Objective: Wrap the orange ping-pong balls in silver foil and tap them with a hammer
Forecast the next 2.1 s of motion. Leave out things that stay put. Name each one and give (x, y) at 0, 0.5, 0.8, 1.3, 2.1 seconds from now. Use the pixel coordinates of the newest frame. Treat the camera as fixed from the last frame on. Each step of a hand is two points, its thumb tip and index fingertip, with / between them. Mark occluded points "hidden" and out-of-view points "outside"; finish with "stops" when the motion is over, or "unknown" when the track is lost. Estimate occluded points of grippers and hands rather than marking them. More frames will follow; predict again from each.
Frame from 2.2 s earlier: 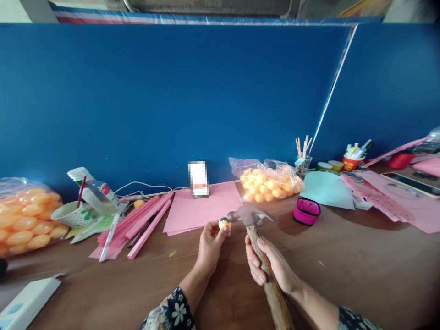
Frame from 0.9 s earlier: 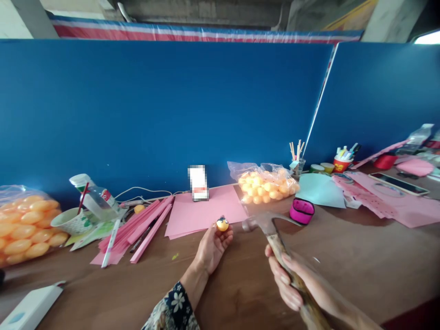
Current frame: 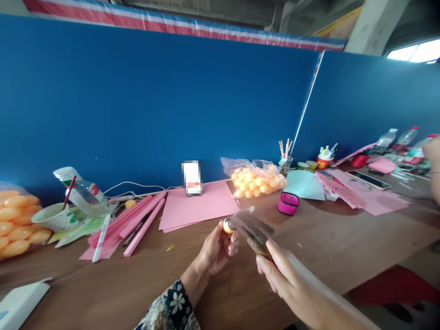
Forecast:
claw hammer with wooden handle: (274, 264) (274, 261) (274, 260) (276, 259) (280, 255)
left hand: (224, 220)/(233, 231) (224, 222)/(229, 230) (226, 223)/(230, 232) (224, 221)/(233, 227) (225, 223)/(227, 211)
right hand: (268, 270)/(259, 245) (264, 255)/(259, 255) (263, 250)/(260, 260) (266, 252)/(263, 260) (268, 244)/(264, 246)

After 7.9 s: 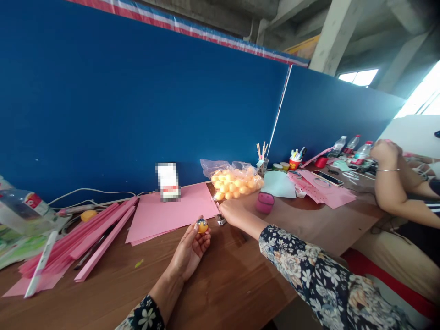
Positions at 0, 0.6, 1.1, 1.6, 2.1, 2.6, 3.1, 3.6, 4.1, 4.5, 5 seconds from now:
orange ping-pong ball with silver foil: (202, 226) (202, 226) (203, 225) (202, 225) (199, 223) (195, 224) (194, 224) (193, 227) stops
left hand: (199, 226)/(202, 216) (200, 227)/(202, 216) (201, 227)/(203, 216) (201, 227)/(203, 216) (197, 224)/(200, 217) (193, 225)/(192, 216) (190, 225)/(194, 221) stops
right hand: (219, 215)/(220, 210) (226, 214)/(225, 216) (224, 215)/(223, 214) (224, 212)/(222, 213) (206, 211)/(202, 211) (207, 219)/(203, 219) (205, 221)/(202, 220) (202, 225)/(203, 221) stops

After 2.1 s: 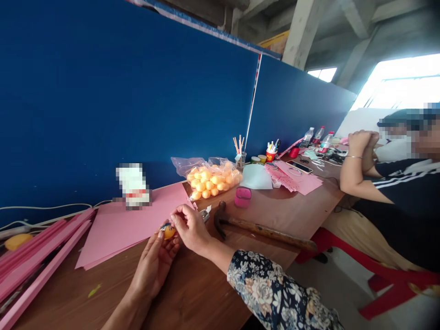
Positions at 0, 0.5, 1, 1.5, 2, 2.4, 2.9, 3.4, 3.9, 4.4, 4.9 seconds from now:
orange ping-pong ball with silver foil: (168, 231) (164, 233) (163, 233) (161, 237) stops
left hand: (166, 232)/(170, 223) (161, 235)/(161, 224) (157, 235)/(163, 229) stops
right hand: (176, 216)/(171, 217) (177, 226)/(173, 226) (175, 228)/(172, 228) (172, 233)/(175, 228) (174, 232)/(178, 227) stops

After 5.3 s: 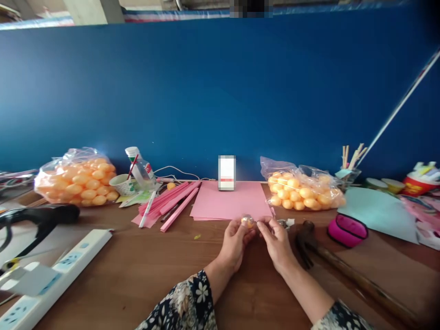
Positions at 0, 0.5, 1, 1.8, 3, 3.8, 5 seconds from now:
left hand: (247, 222)/(248, 218) (248, 222)/(248, 216) (249, 222)/(248, 217) (249, 223)/(246, 216) (249, 224)/(246, 215) (249, 224)/(244, 210) (250, 225)/(246, 211)

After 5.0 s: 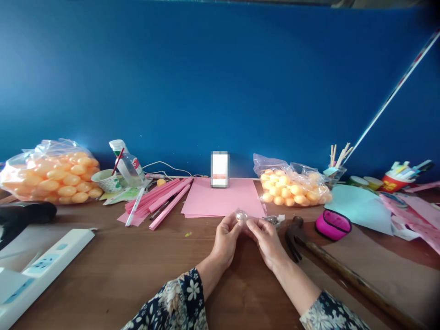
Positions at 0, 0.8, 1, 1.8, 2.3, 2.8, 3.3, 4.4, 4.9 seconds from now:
left hand: (243, 221)/(239, 208) (243, 220)/(243, 211) (242, 220)/(243, 212) (242, 220)/(243, 212) (242, 219)/(244, 214) stops
right hand: (249, 220)/(245, 221) (250, 220)/(249, 219) (249, 220)/(249, 219) (247, 221)/(245, 213) stops

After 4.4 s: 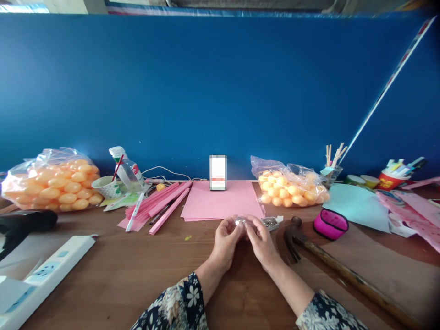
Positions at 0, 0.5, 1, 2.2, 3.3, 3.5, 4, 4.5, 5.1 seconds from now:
claw hammer with wooden handle: (331, 263) (331, 263) (331, 263) (331, 263) (315, 283) (305, 282) (305, 279) stops
orange ping-pong ball with silver foil: (240, 223) (239, 223) (240, 224) (239, 230) (245, 231) stops
left hand: (242, 224)/(241, 218) (242, 223)/(242, 217) (242, 223)/(244, 217) (242, 229)/(239, 219) (253, 237)/(246, 221) stops
right hand: (246, 223)/(243, 215) (245, 223)/(242, 215) (246, 223)/(242, 217) (284, 241)/(279, 229) (301, 275)/(295, 277) (290, 276)/(291, 282) (286, 268)/(289, 280) stops

